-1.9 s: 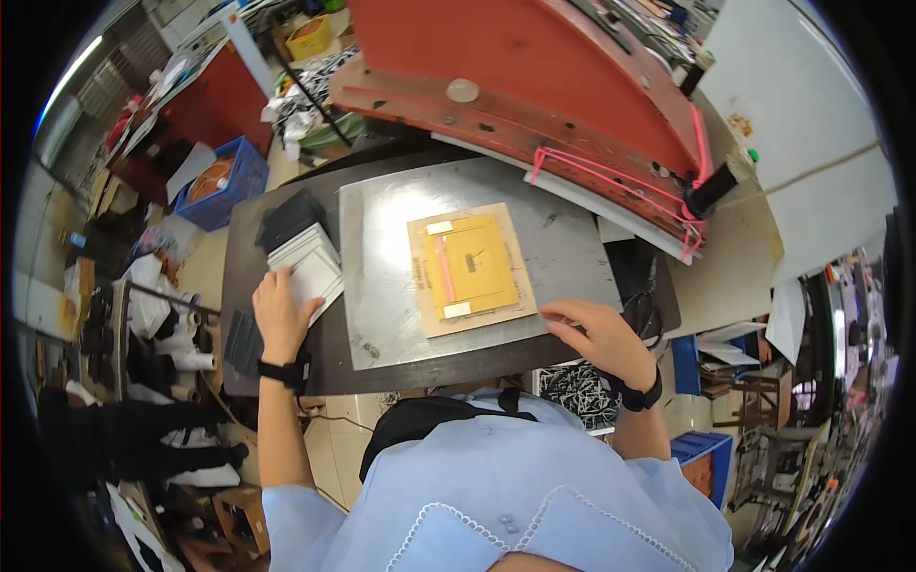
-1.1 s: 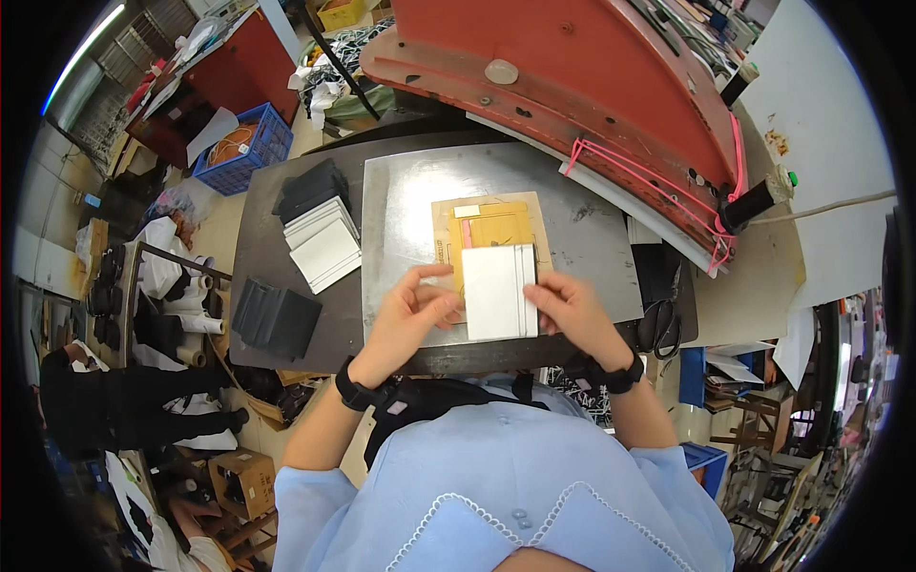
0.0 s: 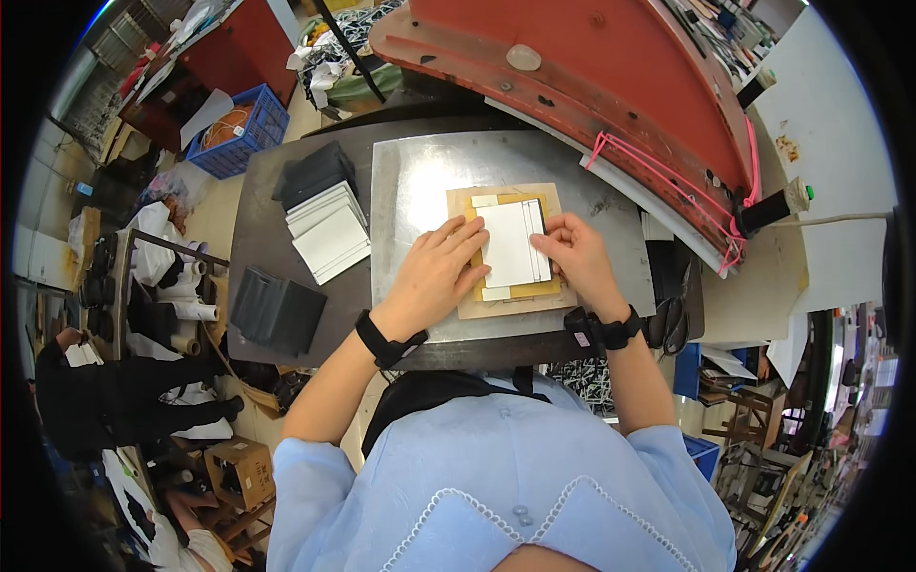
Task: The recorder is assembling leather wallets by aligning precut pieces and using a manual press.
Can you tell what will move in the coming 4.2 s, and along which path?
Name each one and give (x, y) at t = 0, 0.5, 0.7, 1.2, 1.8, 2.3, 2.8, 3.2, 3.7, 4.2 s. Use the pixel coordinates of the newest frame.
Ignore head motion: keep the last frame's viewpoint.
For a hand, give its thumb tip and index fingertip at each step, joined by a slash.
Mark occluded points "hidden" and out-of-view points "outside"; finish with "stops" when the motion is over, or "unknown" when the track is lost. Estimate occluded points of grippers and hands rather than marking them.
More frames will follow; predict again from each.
red swing-arm press head: (623, 71) (623, 71) (623, 71) (623, 71) (623, 71) (623, 71) (623, 71) (625, 65) (598, 108) (546, 164)
left hand: (483, 271)/(483, 233) (485, 264)/(484, 227) (485, 263)/(486, 228) (489, 280)/(493, 245) (490, 271)/(493, 248) (487, 268)/(492, 247) (485, 264)/(487, 245) (460, 259)/(462, 228) (568, 404)/(590, 369) (399, 441)/(485, 333)
right hand: (534, 238)/(541, 234) (537, 235)/(542, 233) (537, 235)/(541, 232) (537, 236)/(540, 234) (538, 244)/(542, 228) (523, 258)/(510, 227) (567, 276)/(561, 243) (758, 185)/(771, 176) (714, 298)/(743, 248) (798, 230)/(777, 188)

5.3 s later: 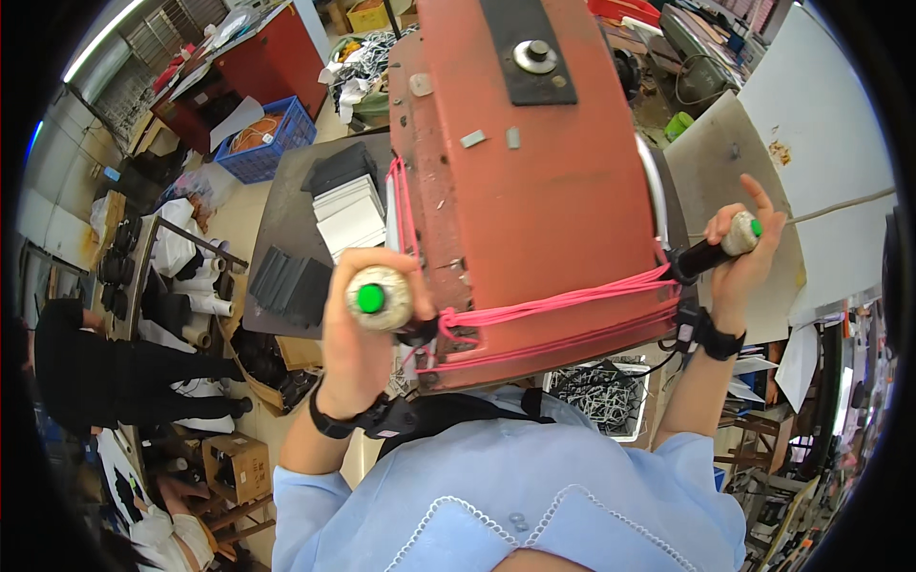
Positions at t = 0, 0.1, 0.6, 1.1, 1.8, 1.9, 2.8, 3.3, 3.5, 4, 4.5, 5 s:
black and white leather card wallet: (513, 232) (513, 232) (513, 232) (515, 224) (524, 250) (524, 256) (537, 261) (534, 280) (513, 281) (410, 283) (312, 273) (316, 288)
red swing-arm press head: (520, 174) (548, 169) (601, 128) (619, 87) stops
left hand: (321, 320)/(407, 265) (457, 360)/(464, 250) (531, 308)/(535, 282) (508, 263)/(509, 245) (505, 268)/(504, 229) (509, 268)/(507, 224) (513, 284)/(512, 231) (506, 277)/(507, 247) (481, 275)/(485, 261) (382, 289)/(378, 273) (348, 278)/(322, 240) (343, 238)/(332, 226)
right hand: (785, 213)/(740, 176) (794, 202)/(753, 170) (722, 264)/(706, 218) (638, 237)/(662, 199) (563, 246)/(553, 230) (566, 250)/(565, 224) (671, 374)/(679, 353) (574, 277)/(570, 267) (553, 272)/(552, 264) (512, 281)/(508, 261) (529, 274)/(520, 264) (547, 284)/(538, 271)

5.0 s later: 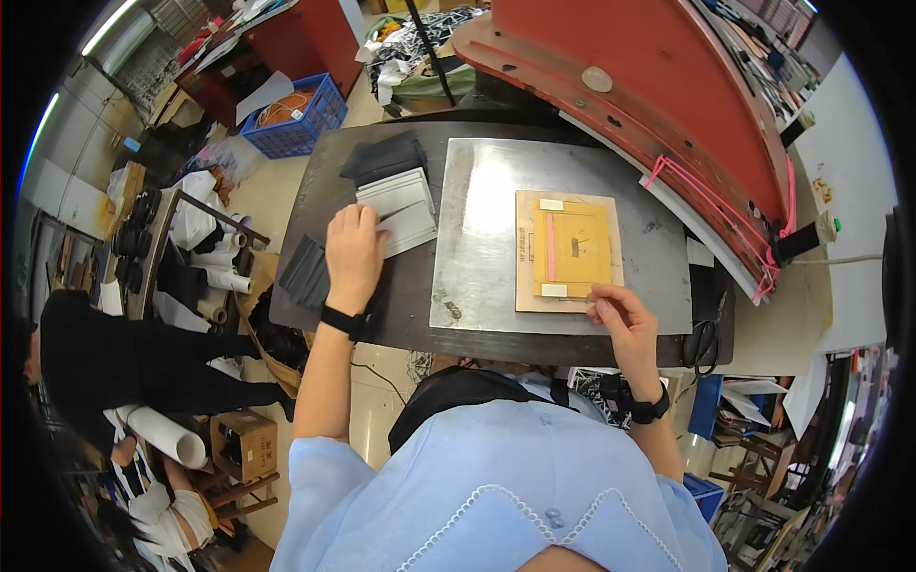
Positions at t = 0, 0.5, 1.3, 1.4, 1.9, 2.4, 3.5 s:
black and white leather card wallet: (404, 227) (384, 183) (572, 242) (568, 244) stops
left hand: (385, 235)/(375, 221) (359, 192)/(346, 194) (518, 265)/(515, 244) (524, 267)/(524, 243) (541, 269)/(547, 240) (541, 269)/(547, 238) (550, 275)/(554, 250)
right hand: (600, 303)/(593, 289) (608, 305)/(599, 292) (597, 258)/(593, 253) (593, 257)/(592, 250) (592, 260)/(594, 253) (593, 260)/(595, 255) (594, 268)/(599, 247)

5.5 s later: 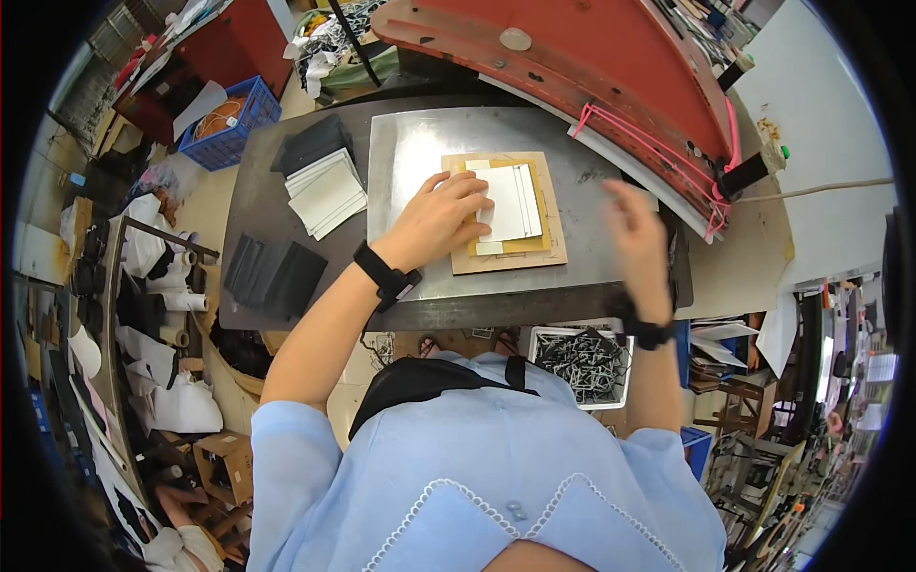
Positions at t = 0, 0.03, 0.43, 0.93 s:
right hand: (629, 202)/(635, 183) (585, 213)/(586, 192) (528, 224)/(534, 203) (528, 218)/(534, 196)

